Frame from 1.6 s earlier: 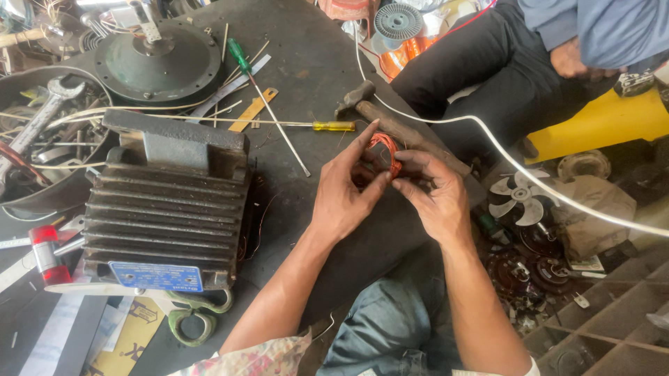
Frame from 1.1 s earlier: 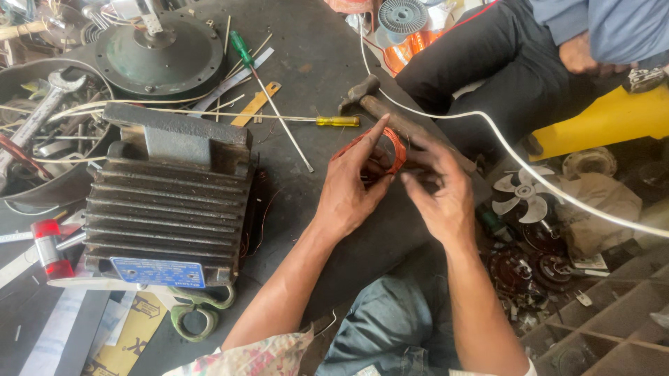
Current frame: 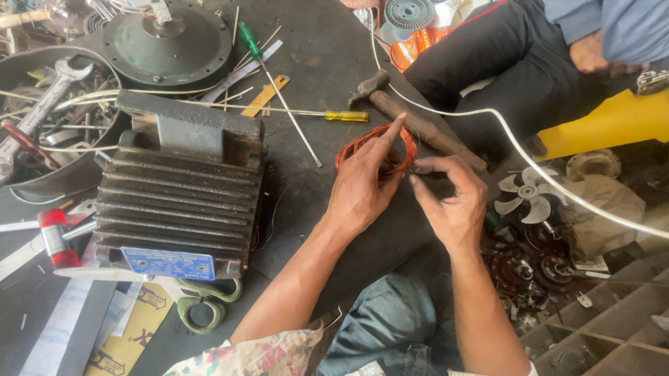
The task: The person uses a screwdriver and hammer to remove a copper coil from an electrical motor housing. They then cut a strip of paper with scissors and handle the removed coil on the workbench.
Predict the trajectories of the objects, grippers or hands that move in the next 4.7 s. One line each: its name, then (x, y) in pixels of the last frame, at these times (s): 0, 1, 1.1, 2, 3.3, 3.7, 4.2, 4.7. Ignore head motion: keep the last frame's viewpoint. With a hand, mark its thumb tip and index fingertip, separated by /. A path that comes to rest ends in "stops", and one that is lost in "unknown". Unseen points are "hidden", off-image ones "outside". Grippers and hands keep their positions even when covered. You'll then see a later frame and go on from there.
copper wire coil: (377, 149) (371, 156) (373, 158) (393, 143) (397, 151) (389, 151) (388, 150) (392, 145)
left hand: (400, 179)/(400, 111) (394, 189)/(386, 101) (396, 190)/(390, 103) (396, 169)/(387, 108) (397, 169)/(396, 113) (403, 182)/(408, 114) (397, 172)/(400, 104) (394, 163)/(389, 97)
right hand: (418, 177)/(422, 164) (404, 155)/(398, 148) (406, 152)/(397, 146) (417, 169)/(416, 154) (411, 173)/(411, 167) (416, 173)/(421, 156) (420, 164)/(422, 158) (408, 162)/(420, 140)

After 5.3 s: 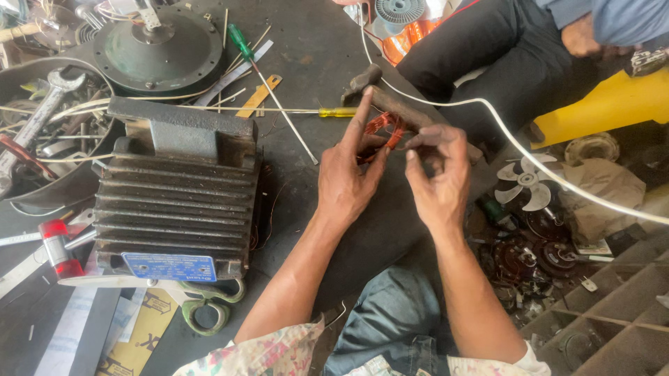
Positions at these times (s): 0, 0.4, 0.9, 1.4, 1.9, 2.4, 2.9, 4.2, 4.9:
copper wire coil: (382, 136) (382, 136) (372, 137) (374, 142) (377, 143) (379, 143) (382, 143) (374, 152) (373, 153)
left hand: (386, 153)/(363, 85) (386, 155)/(362, 86) (385, 158)/(374, 90) (392, 166)/(378, 97) (384, 160)/(379, 101) (383, 155)/(377, 103) (376, 157)/(380, 106) (393, 188)/(400, 115) (391, 184)/(399, 116)
right hand: (407, 154)/(422, 133) (395, 156)/(403, 145) (400, 167)/(408, 160) (396, 156)/(402, 148) (414, 155)/(412, 144) (402, 163)/(408, 141) (399, 168)/(407, 135) (411, 176)/(432, 127) (438, 174)/(446, 142)

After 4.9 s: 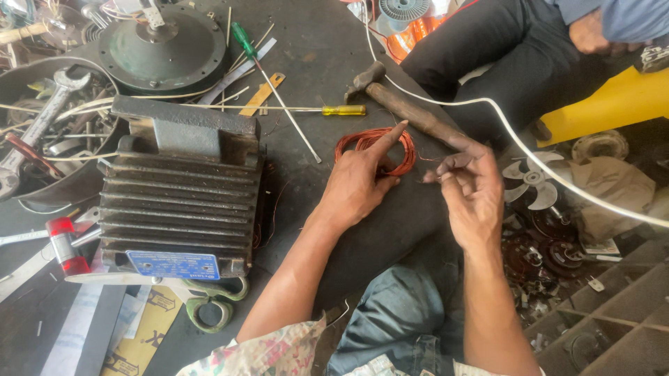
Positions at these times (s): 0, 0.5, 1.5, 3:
copper wire coil: (376, 151) (374, 158) (374, 162) (347, 150)
left hand: (395, 184)/(403, 115) (390, 189)/(409, 117) (415, 193)/(437, 139) (345, 371)/(316, 350)
right hand: (443, 173)/(451, 140) (450, 165)/(448, 147) (477, 211)/(471, 195) (361, 344)/(361, 329)

